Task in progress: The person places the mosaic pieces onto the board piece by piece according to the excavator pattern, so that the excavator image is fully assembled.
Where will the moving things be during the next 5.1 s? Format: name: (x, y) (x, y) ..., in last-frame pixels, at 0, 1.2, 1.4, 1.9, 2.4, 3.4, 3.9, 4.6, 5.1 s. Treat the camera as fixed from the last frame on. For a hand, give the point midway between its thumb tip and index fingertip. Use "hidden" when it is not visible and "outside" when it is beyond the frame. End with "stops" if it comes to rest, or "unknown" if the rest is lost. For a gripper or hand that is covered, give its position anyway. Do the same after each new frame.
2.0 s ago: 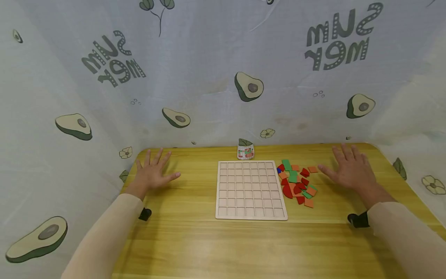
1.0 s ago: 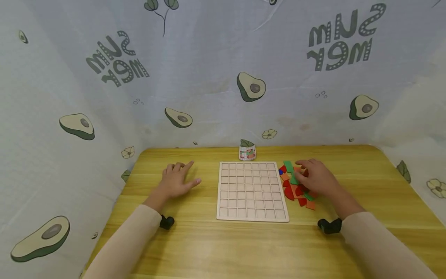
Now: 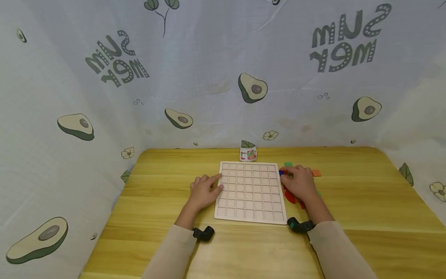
blue mosaic piece: (281, 174) (283, 176) (284, 176) (284, 176) (276, 181) stops
right hand: (292, 173) (293, 176) (292, 177) (292, 178) (284, 183) (290, 179) (301, 186) (300, 185) (298, 187)

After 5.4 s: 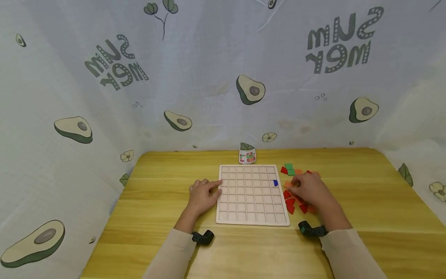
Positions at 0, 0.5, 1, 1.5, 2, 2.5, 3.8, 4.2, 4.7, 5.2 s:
orange square piece: (288, 184) (280, 188) (275, 191) stops
red quarter-circle piece: (309, 172) (309, 172) (309, 172) (309, 172) (310, 173) (312, 175) (281, 191) (277, 198) stops
right hand: (300, 190) (289, 192) (285, 194) (285, 194) (309, 181) (317, 173) (288, 195) (284, 202) (283, 203) (291, 198)

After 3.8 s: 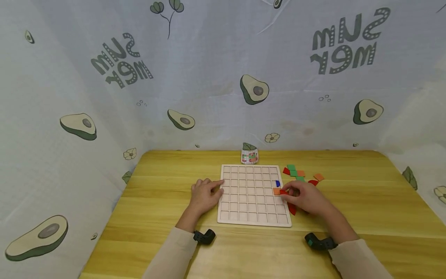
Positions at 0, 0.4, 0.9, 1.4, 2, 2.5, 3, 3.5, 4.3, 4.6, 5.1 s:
red quarter-circle piece: (283, 191) (279, 199) stops
red quarter-circle piece: (308, 193) (308, 193) (308, 193) (308, 193) (308, 193) (309, 190) (307, 189) (287, 202) (280, 207) stops
right hand: (291, 196) (286, 203) (286, 203) (294, 199) (325, 192) (317, 196) (313, 195) (293, 207) (289, 210) (291, 210) (305, 200)

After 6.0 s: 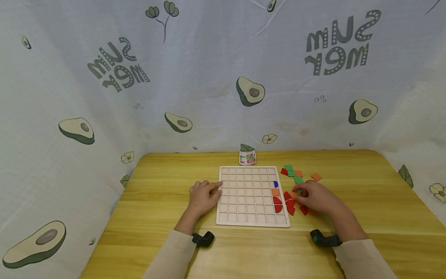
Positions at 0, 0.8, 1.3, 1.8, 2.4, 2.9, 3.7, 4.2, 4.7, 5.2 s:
orange square piece: (294, 195) (295, 192) (295, 190) (281, 197) (270, 208) stops
orange square piece: (300, 203) (300, 203) (300, 203) (300, 203) (300, 203) (300, 203) (300, 203) (300, 202) (300, 198) (278, 197)
right hand: (303, 198) (305, 194) (305, 196) (291, 203) (280, 212) (288, 205) (311, 204) (308, 200) (309, 201) (288, 202)

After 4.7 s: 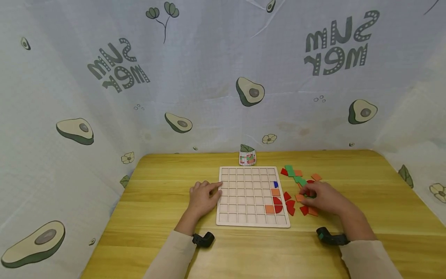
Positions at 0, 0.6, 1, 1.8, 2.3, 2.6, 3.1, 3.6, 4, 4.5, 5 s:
orange square piece: (300, 198) (279, 197) (269, 201) stops
green square piece: (303, 183) (303, 183) (303, 183) (303, 183) (304, 182) (302, 182) (291, 187) (272, 193) (269, 192) stops
right hand: (309, 202) (288, 203) (279, 203) (288, 195) (316, 186) (314, 187) (301, 191) (281, 196) stops

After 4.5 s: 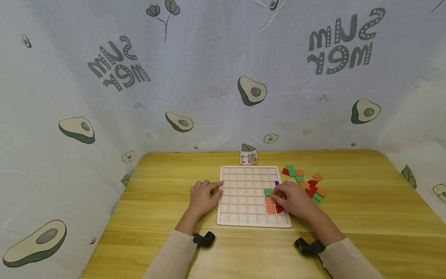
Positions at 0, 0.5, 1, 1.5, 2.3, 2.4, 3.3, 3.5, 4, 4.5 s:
green square piece: (300, 179) (300, 179) (300, 179) (297, 180) (269, 183) stops
right hand: (281, 199) (282, 196) (310, 182) (309, 182) (280, 185) (278, 186) (308, 178) (316, 178) (293, 173) (295, 179)

